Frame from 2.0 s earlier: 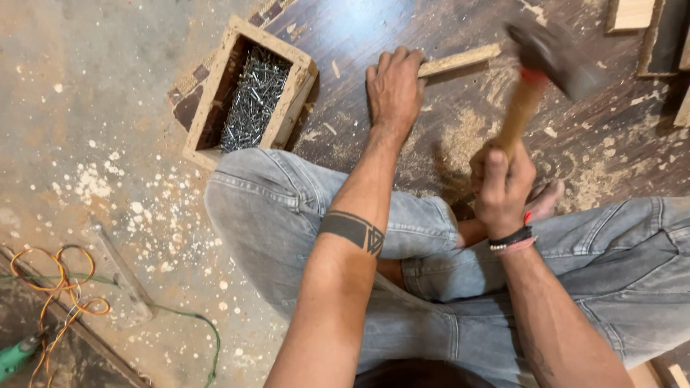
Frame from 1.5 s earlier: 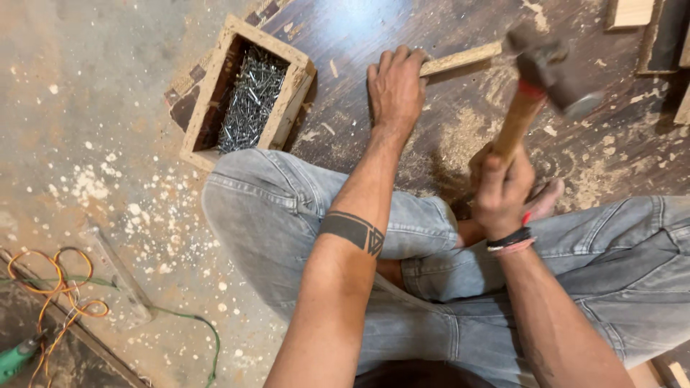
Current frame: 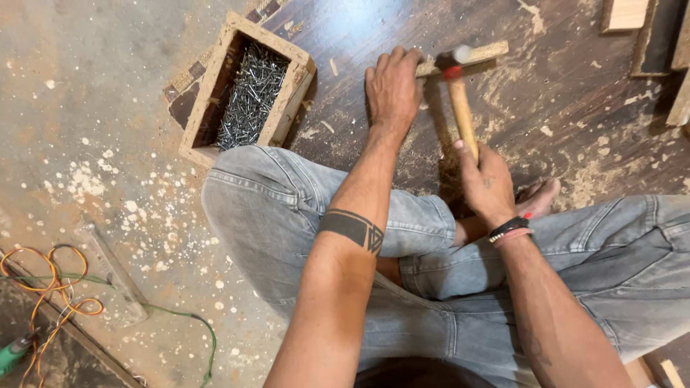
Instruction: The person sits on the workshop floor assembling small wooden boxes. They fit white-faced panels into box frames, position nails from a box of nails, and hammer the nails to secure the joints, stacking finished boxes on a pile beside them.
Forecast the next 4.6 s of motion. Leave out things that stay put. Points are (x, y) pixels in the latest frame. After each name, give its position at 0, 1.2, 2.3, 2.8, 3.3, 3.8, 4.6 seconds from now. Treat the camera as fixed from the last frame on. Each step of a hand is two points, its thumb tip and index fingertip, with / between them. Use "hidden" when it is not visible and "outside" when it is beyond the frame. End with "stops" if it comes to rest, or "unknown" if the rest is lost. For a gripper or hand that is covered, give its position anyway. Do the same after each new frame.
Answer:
wooden-handled hammer with red collar: (458, 95) (477, 85) (441, 101) (473, 79) (511, 66) (513, 67) (526, 71)
small particleboard panel piece: (467, 58) (446, 67) (466, 65) (460, 61) (477, 33) (468, 30) (464, 30)
left hand: (419, 83)/(419, 60) (414, 86)/(409, 64) (414, 80)/(417, 64) (429, 76)/(423, 57) (472, 52)/(470, 26) (460, 50)/(462, 30) (461, 44)/(458, 27)
right hand: (468, 139)/(469, 156) (468, 139)/(464, 151) (453, 146)/(462, 158) (466, 132)/(462, 154) (494, 122)/(479, 147) (498, 130)/(482, 146) (525, 141)/(508, 148)

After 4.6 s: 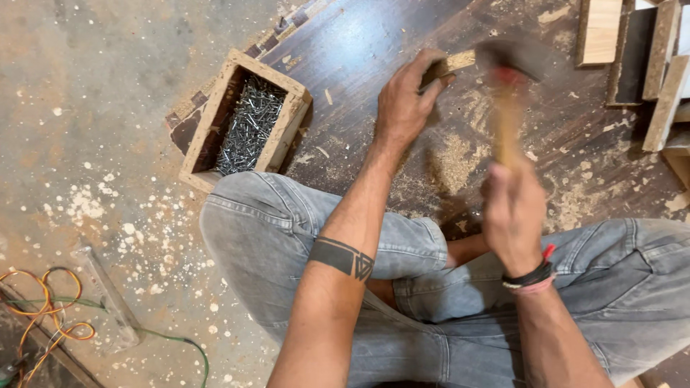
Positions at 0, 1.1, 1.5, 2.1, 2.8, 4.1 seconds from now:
wooden-handled hammer with red collar: (507, 106) (579, 143) (591, 122) (500, 111) (588, 183) (525, 126)
right hand: (508, 169)/(494, 175) (525, 189)/(508, 187) (532, 181)/(517, 185) (516, 166)/(509, 181) (523, 206)/(505, 199) (510, 188)/(503, 191)

